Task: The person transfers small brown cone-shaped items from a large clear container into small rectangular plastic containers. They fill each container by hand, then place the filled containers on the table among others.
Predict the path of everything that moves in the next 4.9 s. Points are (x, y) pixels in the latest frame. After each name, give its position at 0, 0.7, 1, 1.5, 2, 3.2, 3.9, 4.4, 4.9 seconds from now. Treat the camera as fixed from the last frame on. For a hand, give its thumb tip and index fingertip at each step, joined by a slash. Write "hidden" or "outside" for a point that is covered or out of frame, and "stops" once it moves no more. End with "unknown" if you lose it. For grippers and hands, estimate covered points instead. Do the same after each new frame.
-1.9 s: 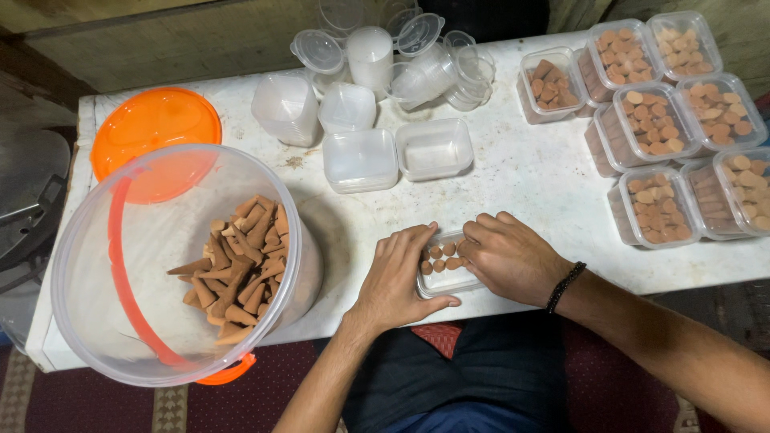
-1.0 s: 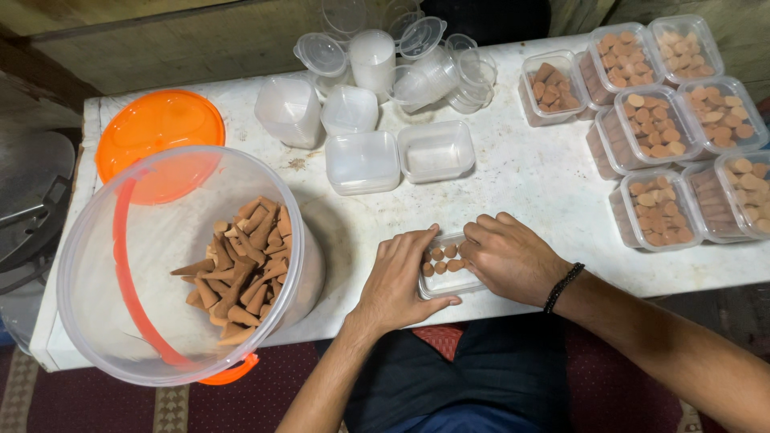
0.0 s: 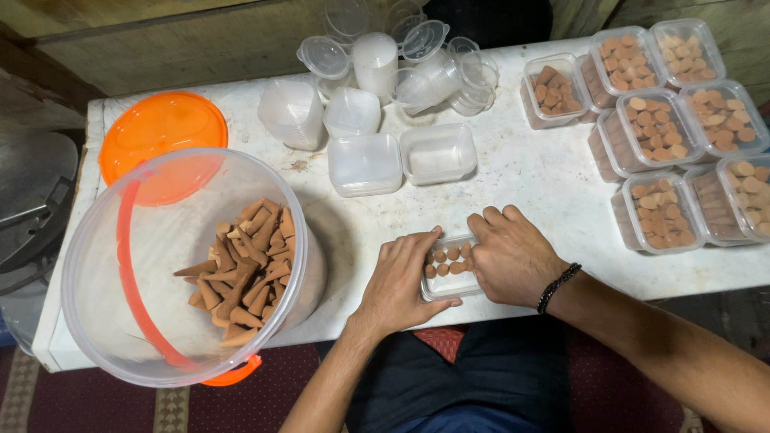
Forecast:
small brown cone: hidden hidden hidden hidden hidden hidden hidden (223, 225) (474, 242)
left hand: (455, 303)/(442, 229) (454, 304)/(437, 229) (454, 357)/(430, 252) (146, 308)/(186, 283) (220, 254)/(231, 250) (263, 226)/(256, 228) (279, 205)/(269, 210) (207, 235)/(217, 226) (462, 256)/(464, 243)
right hand: (478, 267)/(495, 264) (483, 269)/(493, 260) (470, 265)/(471, 236) (269, 244)/(250, 213) (233, 209)/(210, 195) (215, 234)/(201, 223) (220, 232)/(210, 220) (337, 199)/(333, 180) (494, 256)/(494, 230)

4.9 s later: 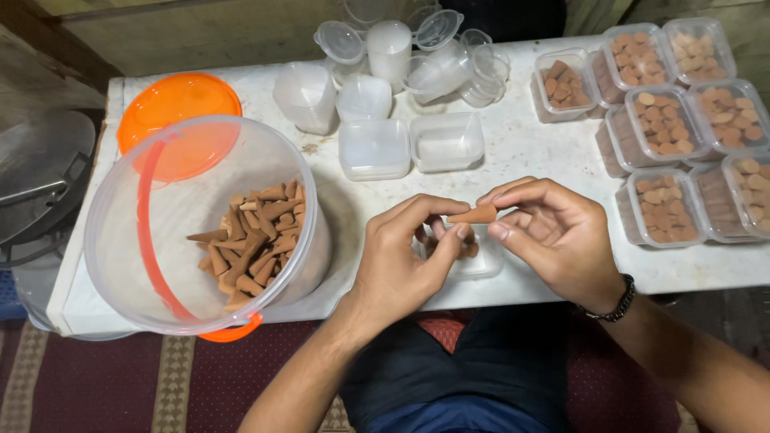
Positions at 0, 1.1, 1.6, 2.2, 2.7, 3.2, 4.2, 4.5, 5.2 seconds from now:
small brown cone: (475, 215) hidden hidden (433, 269) stops
left hand: (463, 225)/(466, 213) (439, 296)/(423, 216) (433, 283)/(419, 212) (432, 285)/(419, 213) (417, 297)/(402, 235) (221, 320)/(224, 306) (231, 298)/(260, 282) (229, 298)/(250, 287) (221, 299)/(243, 284)
right hand: (494, 231)/(496, 205) (449, 260)/(439, 264) (438, 262)/(442, 268) (443, 266)/(442, 263) (417, 245)/(411, 230) (251, 217)/(237, 203) (222, 208)/(205, 182) stops

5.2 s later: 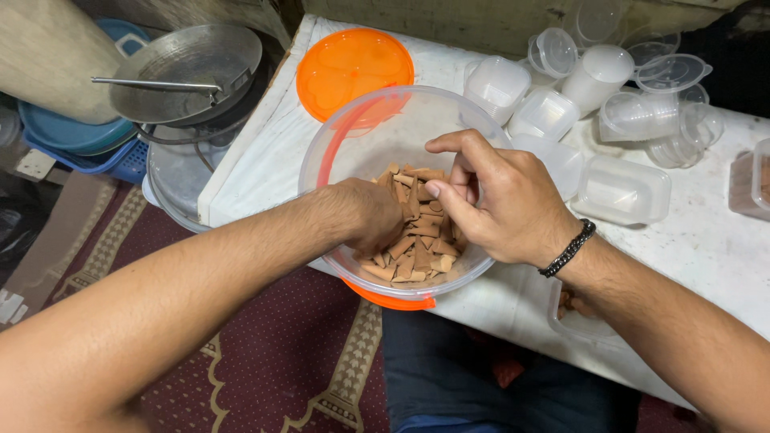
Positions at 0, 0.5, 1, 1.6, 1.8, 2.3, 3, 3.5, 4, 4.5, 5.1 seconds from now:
small brown cone: hidden hidden (618, 271) (659, 316) (636, 319) (594, 323) (574, 315) stops
left hand: (358, 254)/(375, 247) (420, 215)/(411, 213) (622, 283)/(620, 266) (656, 326)/(652, 313) (636, 326)/(639, 316) (568, 351)/(607, 264) (574, 341)/(602, 258) stops
right hand: (436, 183)/(433, 154) (478, 172)/(464, 142) (625, 252)/(596, 232) (687, 335)/(682, 318) (672, 332)/(664, 333) (608, 326)/(615, 330) (583, 319)/(588, 319) (590, 324)/(593, 318) (597, 325)/(595, 318) (588, 325)/(582, 325) (589, 321)/(585, 323)

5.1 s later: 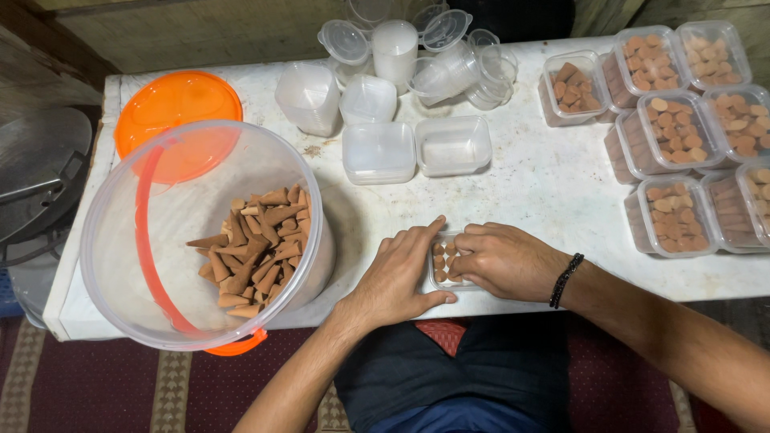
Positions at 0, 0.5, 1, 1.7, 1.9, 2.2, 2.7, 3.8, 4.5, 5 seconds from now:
left hand: (448, 301)/(442, 221) (444, 309)/(439, 223) (422, 338)/(422, 271) (222, 282)/(246, 291) (242, 280)/(274, 269) (253, 283)/(263, 286) (260, 274)/(270, 275) (448, 238)/(427, 228) (462, 305)/(451, 211) (460, 292)/(448, 213)
right hand: (463, 276)/(461, 279) (472, 267)/(473, 270) (426, 261)/(417, 261) (201, 208)/(184, 193) (218, 191)/(195, 165) (219, 197)/(195, 168) (218, 204)/(195, 170) (460, 231)/(480, 230) (486, 275)/(481, 278) (477, 279)/(475, 277)

